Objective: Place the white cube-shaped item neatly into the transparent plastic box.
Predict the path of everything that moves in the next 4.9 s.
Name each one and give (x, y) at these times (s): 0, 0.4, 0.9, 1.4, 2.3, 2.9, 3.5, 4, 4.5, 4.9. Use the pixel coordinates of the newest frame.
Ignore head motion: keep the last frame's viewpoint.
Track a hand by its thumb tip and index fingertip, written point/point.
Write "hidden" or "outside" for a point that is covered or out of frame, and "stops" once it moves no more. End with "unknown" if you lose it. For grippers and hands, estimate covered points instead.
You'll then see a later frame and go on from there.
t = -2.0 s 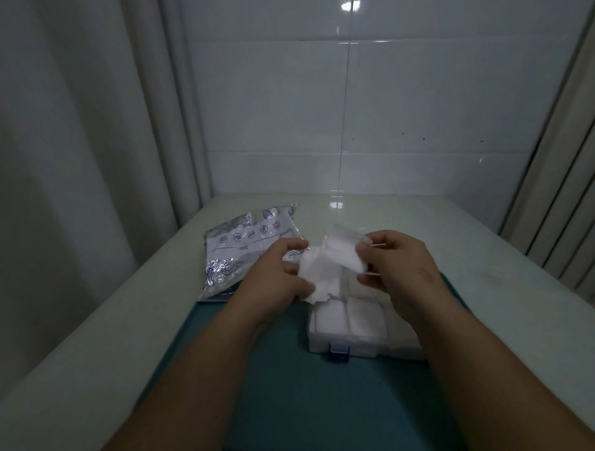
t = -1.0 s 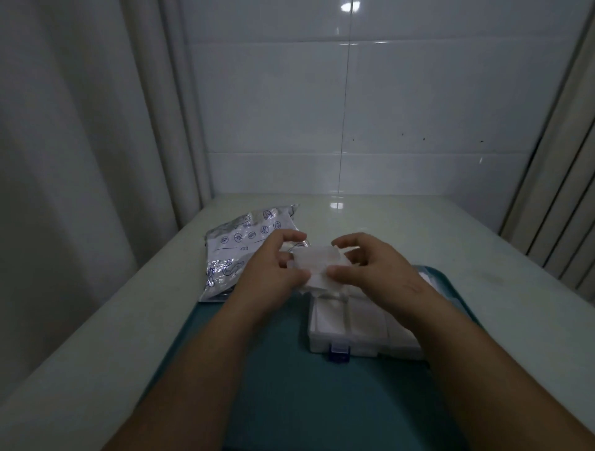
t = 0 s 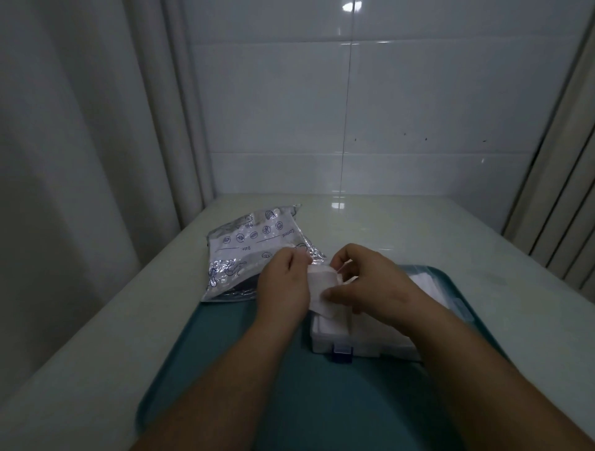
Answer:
stack of white cotton pads: (323, 287) (323, 279) (334, 274) (329, 266) (325, 285) (338, 264) (388, 249) (398, 280) (396, 285) (393, 286)
left hand: (302, 246)/(311, 262) (305, 253)/(321, 250) (326, 282)/(332, 247) (316, 277)/(317, 248) (310, 257)/(324, 262) (330, 270)/(331, 262) (374, 248)/(363, 230) (388, 267)/(389, 258) (386, 286)/(375, 288) (387, 291)/(385, 267)
right hand: (320, 293)/(330, 270) (330, 279)/(338, 264) (346, 248)/(349, 252) (347, 249)/(348, 254) (319, 295)/(331, 258) (346, 252)/(360, 237) (399, 253)/(405, 248) (396, 275)/(400, 273) (395, 285)/(395, 264) (393, 285)/(402, 278)

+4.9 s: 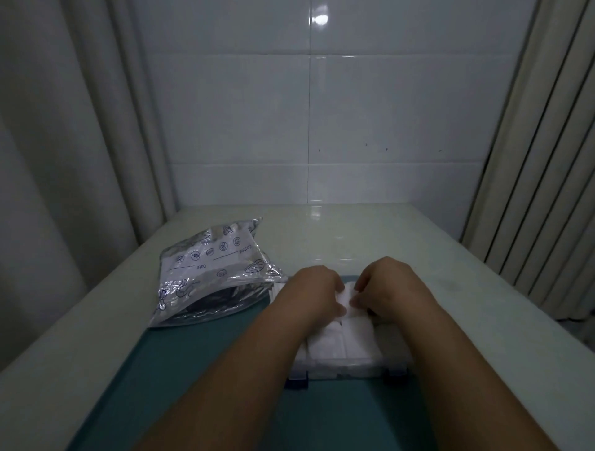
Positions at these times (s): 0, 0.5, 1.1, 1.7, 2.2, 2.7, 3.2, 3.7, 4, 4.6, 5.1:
stack of white cotton pads: (350, 299) (348, 305) (341, 306) (301, 286) stops
silver foil packaging bag: (212, 272) (212, 272) (212, 272) (212, 272) (212, 272) (212, 272) (212, 272) (212, 272) (212, 272) (212, 272) (188, 258)
left hand: (344, 305)/(343, 280) (328, 300)/(339, 291) (327, 292)/(340, 274) (287, 272)/(279, 276) (286, 289)/(294, 277) (276, 292)/(295, 279) (288, 292)/(292, 286) (281, 305)/(291, 308) (287, 302)/(295, 287) (271, 283)/(281, 276) (236, 283)/(234, 292)
right hand: (350, 299)/(360, 290) (362, 294)/(364, 286) (356, 294)/(357, 287) (352, 285)/(345, 279) (345, 305)/(339, 292) (317, 305)/(313, 286) (310, 302)/(309, 287) (308, 299)/(308, 294) (306, 300)/(307, 292) (326, 276)/(320, 278) (368, 294)/(372, 284)

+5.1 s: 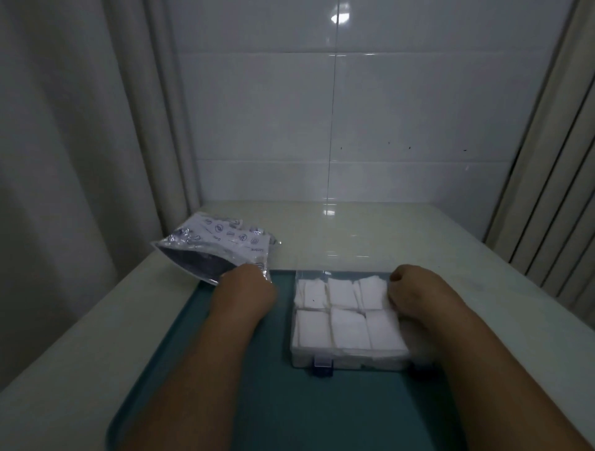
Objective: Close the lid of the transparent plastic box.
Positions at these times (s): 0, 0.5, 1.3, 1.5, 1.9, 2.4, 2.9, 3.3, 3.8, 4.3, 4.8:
transparent plastic box with blue latches: (363, 321) (349, 320) (323, 308) (325, 302) (327, 297) stops
left hand: (263, 274)/(260, 283) (272, 268)/(274, 273) (249, 277)/(263, 276) (254, 258)/(261, 264) (269, 294)/(268, 293) (269, 283)/(270, 262) (279, 303)/(280, 283) (281, 300)/(295, 291) (304, 325)/(314, 278) (301, 316)/(297, 287) (289, 313)/(288, 295)
right hand: (391, 290)/(395, 281) (387, 271)/(384, 279) (380, 273)/(367, 269) (385, 251)/(370, 264) (374, 278)/(376, 281) (366, 292)/(374, 264) (355, 307)/(358, 282) (350, 301)/(358, 272) (343, 321)/(353, 278) (345, 322)/(356, 288) (353, 324)/(351, 280)

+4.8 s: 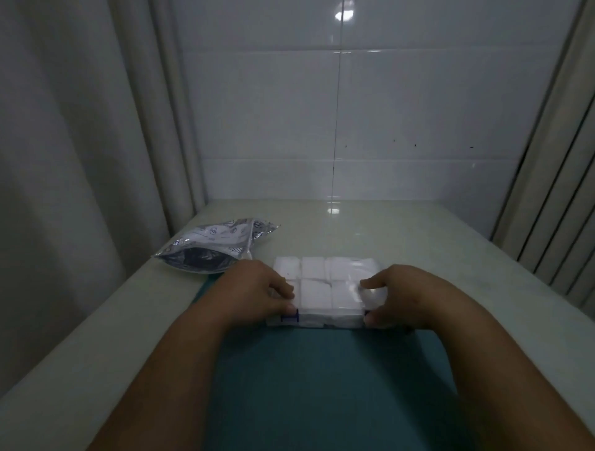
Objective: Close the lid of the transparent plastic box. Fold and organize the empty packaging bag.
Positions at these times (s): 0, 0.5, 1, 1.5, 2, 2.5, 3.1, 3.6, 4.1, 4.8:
transparent plastic box with blue latches: (330, 291) (326, 290) (374, 292) (371, 300) stops
silver foil packaging bag: (214, 245) (214, 245) (214, 245) (215, 244) (308, 242) (317, 231) (314, 219) (311, 239) (305, 245) (316, 244)
left hand: (294, 310)/(293, 293) (271, 282)/(275, 281) (325, 300)/(339, 279) (251, 289)/(245, 260) (302, 275)/(308, 280) (267, 241)/(251, 242) (259, 248)/(247, 241) (328, 290)/(330, 272) (321, 271)/(320, 265) (298, 255)/(298, 255)
right hand: (359, 321)/(357, 278) (321, 287)/(325, 271) (372, 270)/(391, 276) (349, 264)/(352, 260) (340, 249)/(337, 255) (367, 278)/(364, 263) (362, 241)/(374, 242) (353, 253)/(360, 250) (351, 268)/(351, 255) (367, 256)/(370, 247)

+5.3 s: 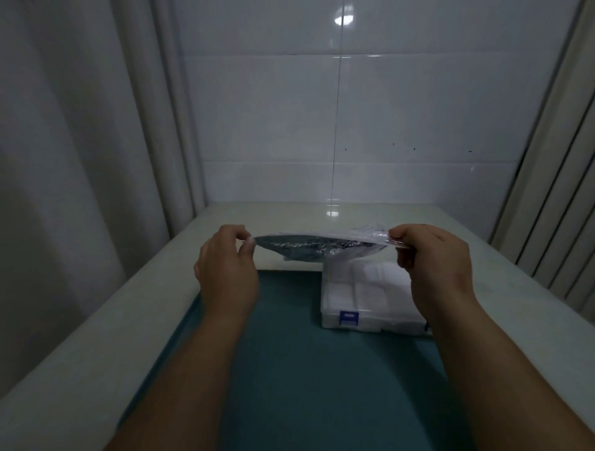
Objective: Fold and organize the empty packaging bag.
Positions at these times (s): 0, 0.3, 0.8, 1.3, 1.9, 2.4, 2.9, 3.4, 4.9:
silver foil packaging bag: (321, 245) (320, 245) (304, 244) (311, 261) (304, 260) (318, 257) (316, 263) (316, 267) (294, 274)
left hand: (246, 238)/(248, 235) (265, 257)/(255, 217) (251, 235)/(267, 230) (254, 246)/(269, 241) (255, 248)/(255, 246) (267, 283)/(275, 233) (260, 287)/(269, 234) (263, 285)/(269, 238) (242, 261)/(239, 251)
right hand: (401, 234)/(391, 234) (404, 234)/(399, 230) (353, 240)/(352, 245) (367, 249)/(367, 266) (351, 248)/(365, 227) (381, 259)/(370, 236) (372, 261)/(371, 237) (372, 264)/(372, 240) (350, 269)/(345, 259)

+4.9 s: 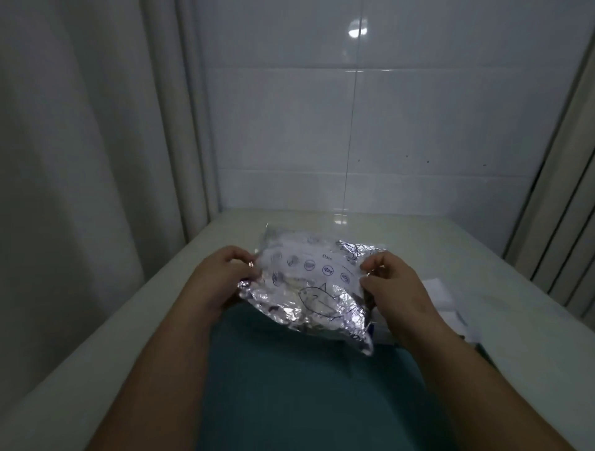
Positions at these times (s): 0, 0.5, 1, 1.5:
silver foil packaging bag: (311, 284) (270, 273) (275, 288) (283, 290)
left hand: (260, 269)/(257, 260) (229, 267)/(229, 258) (247, 272)/(253, 250) (275, 280)/(277, 258)
right hand: (366, 281)/(361, 271) (309, 276)/(310, 275) (301, 295)/(304, 281) (300, 281)/(306, 280)

